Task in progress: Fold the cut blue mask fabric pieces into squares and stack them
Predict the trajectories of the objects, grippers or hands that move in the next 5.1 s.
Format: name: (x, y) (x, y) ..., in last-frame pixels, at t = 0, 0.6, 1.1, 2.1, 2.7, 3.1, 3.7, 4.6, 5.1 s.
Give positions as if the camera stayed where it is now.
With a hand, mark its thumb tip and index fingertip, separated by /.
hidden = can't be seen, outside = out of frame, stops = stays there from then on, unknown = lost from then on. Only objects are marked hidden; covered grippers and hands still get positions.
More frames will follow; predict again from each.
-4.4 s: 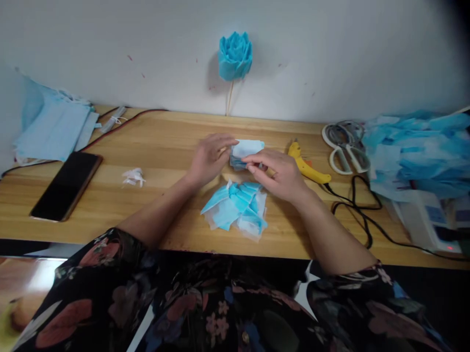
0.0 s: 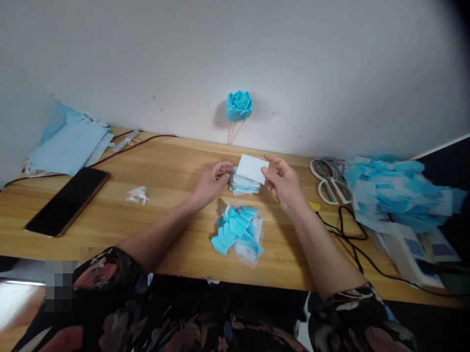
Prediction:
pale blue fabric square: (253, 168) (250, 175) (244, 175) (249, 177) stops
yellow hot glue gun: (314, 206) (314, 206) (314, 206) (320, 178) (329, 175) (329, 173) (307, 181) (302, 188) (302, 188)
left hand: (228, 177)/(233, 167) (237, 180)/(246, 175) (238, 191)/(245, 186) (236, 191)/(241, 186) (235, 191)/(240, 186) (234, 191)/(240, 185) (234, 190)/(240, 185) (234, 189)/(241, 188) (238, 188)/(243, 188)
right hand: (261, 168)/(263, 158) (254, 173)/(255, 158) (252, 180)/(245, 177) (313, 193)/(309, 182) (318, 193)/(318, 186) (316, 193)/(318, 182) (311, 197)/(312, 171) (252, 184)/(249, 178) (253, 195)/(247, 191)

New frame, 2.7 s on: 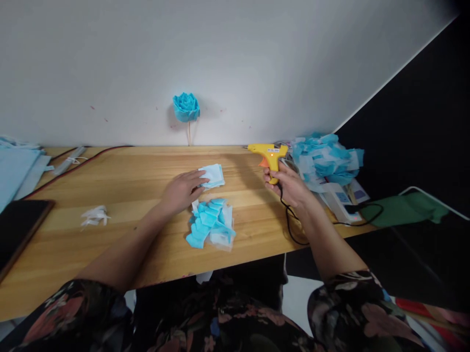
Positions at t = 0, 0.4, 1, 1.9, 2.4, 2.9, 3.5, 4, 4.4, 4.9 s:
yellow hot glue gun: (270, 155) (270, 154) (263, 165) (260, 171) stops
strip of folded blue petals: (204, 221) (204, 221) (204, 221) (204, 221) (204, 221) (204, 221) (203, 206) (211, 215) (212, 195) (211, 199)
bunch of blue and white mask scraps: (222, 231) (222, 231) (222, 231) (222, 231) (222, 231) (222, 231) (223, 214) (219, 221) (220, 208) (219, 216)
left hand: (203, 187)/(208, 182) (202, 187)/(208, 181) (203, 187)/(208, 181) (202, 186)/(209, 183) (204, 184)/(210, 183) (202, 175)/(207, 174) (205, 174)/(216, 182) (215, 203)/(224, 188) (211, 186)/(215, 171) (216, 189)/(215, 181)
right hand: (268, 172)/(268, 166) (266, 172)/(267, 163) (268, 177)/(265, 156) (218, 177)/(214, 173) (217, 186)/(211, 184) (214, 218)/(208, 213) (216, 194)/(216, 196) (216, 189)/(213, 187) (221, 184)/(214, 160) (216, 193)/(207, 169)

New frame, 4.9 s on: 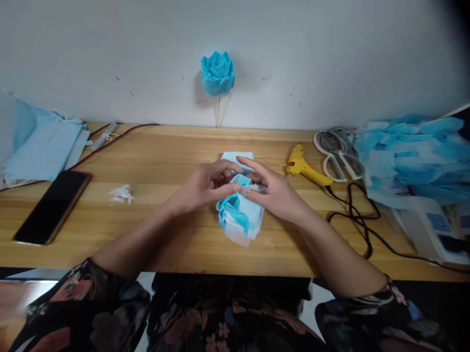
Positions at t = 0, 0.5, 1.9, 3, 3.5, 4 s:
strip of folded blue petals: (234, 197) (222, 173) (232, 169) (224, 159) (233, 161) (233, 159)
bunch of blue and white mask scraps: (242, 218) (234, 205) (246, 204) (236, 203) (238, 202) (242, 202)
left hand: (243, 188)/(242, 176) (222, 157)/(213, 167) (221, 151)/(227, 171) (207, 139)/(220, 164) (222, 154)/(225, 175) (219, 152)/(238, 164)
right hand: (241, 190)/(234, 158) (242, 190)/(232, 173) (254, 177)/(246, 178) (240, 187)/(250, 194) (236, 184)/(241, 189) (245, 180)/(245, 184)

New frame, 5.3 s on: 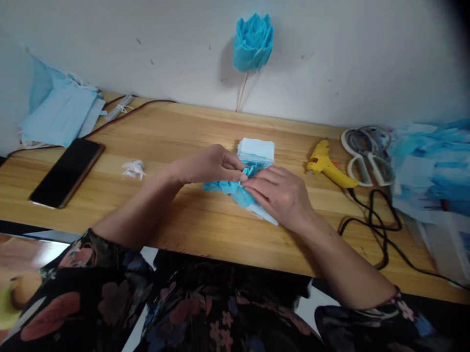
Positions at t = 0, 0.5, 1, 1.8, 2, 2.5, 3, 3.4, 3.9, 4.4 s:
strip of folded blue petals: (231, 183) (233, 178) (234, 176) (235, 160) (235, 162) (233, 163) (242, 172) (242, 173) (241, 179) (235, 179)
left hand: (248, 180)/(241, 184) (245, 170)/(236, 176) (252, 169)/(248, 177) (235, 169)/(244, 166) (233, 164)/(244, 158) (233, 168)/(239, 169) (234, 180)/(244, 175) (226, 178)/(247, 160) (245, 172)/(243, 178) (246, 166)/(242, 172)
right hand: (247, 186)/(244, 188) (247, 184)/(245, 192) (250, 182)/(248, 188) (252, 183)/(253, 190) (245, 197)/(244, 202) (272, 165)/(267, 162) (263, 175)/(255, 153) (265, 176)/(257, 152) (256, 179)/(254, 150) (237, 187)/(251, 190)

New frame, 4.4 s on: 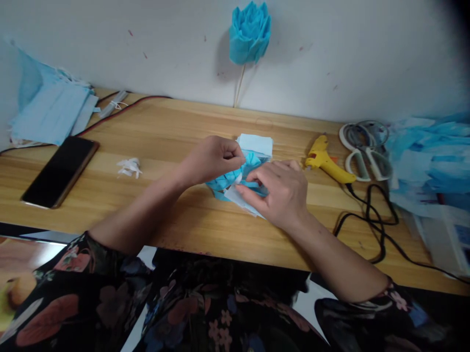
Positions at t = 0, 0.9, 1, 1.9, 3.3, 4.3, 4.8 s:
strip of folded blue petals: (233, 175) (225, 164) (223, 163) (222, 153) (244, 132) (246, 130) (235, 115)
bunch of blue and white mask scraps: (242, 197) (241, 200) (243, 202) (237, 210) stops
left hand: (243, 162)/(239, 168) (235, 149)/(229, 156) (234, 146)/(229, 154) (232, 135)/(226, 145) (226, 128)/(231, 114) (221, 113)/(224, 108) (213, 118)/(206, 109)
right hand: (234, 183)/(249, 186) (242, 184)/(245, 194) (246, 183)/(238, 188) (251, 185)/(242, 169) (279, 131)/(282, 132) (262, 125)/(260, 113) (248, 109)/(246, 103)

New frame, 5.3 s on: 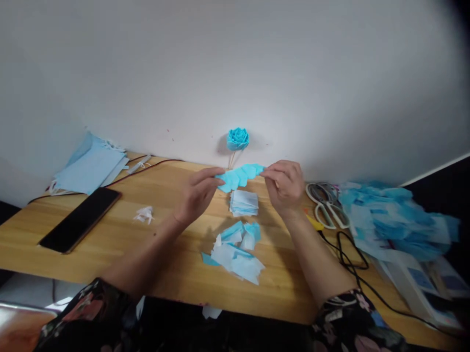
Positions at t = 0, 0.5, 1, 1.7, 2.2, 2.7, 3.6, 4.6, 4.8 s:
strip of folded blue petals: (239, 176) (237, 173) (219, 182) (220, 183) (218, 180) stops
small blue and white fabric scrap: (250, 235) (250, 235) (250, 235) (250, 235) (250, 235) (250, 235) (250, 235) (250, 234) (257, 224)
left hand: (222, 182)/(222, 186) (217, 178)/(217, 176) (199, 178)/(199, 170) (209, 186)/(216, 182) (214, 191)/(218, 188) (216, 193)/(217, 191) unknown
right hand: (267, 172)/(257, 176) (261, 170)/(257, 173) (234, 169)/(229, 167) (236, 187)/(231, 180) (234, 186)/(231, 182) (236, 182)/(234, 184) (255, 185)/(247, 181) (255, 231)/(252, 227) (256, 217)/(260, 221)

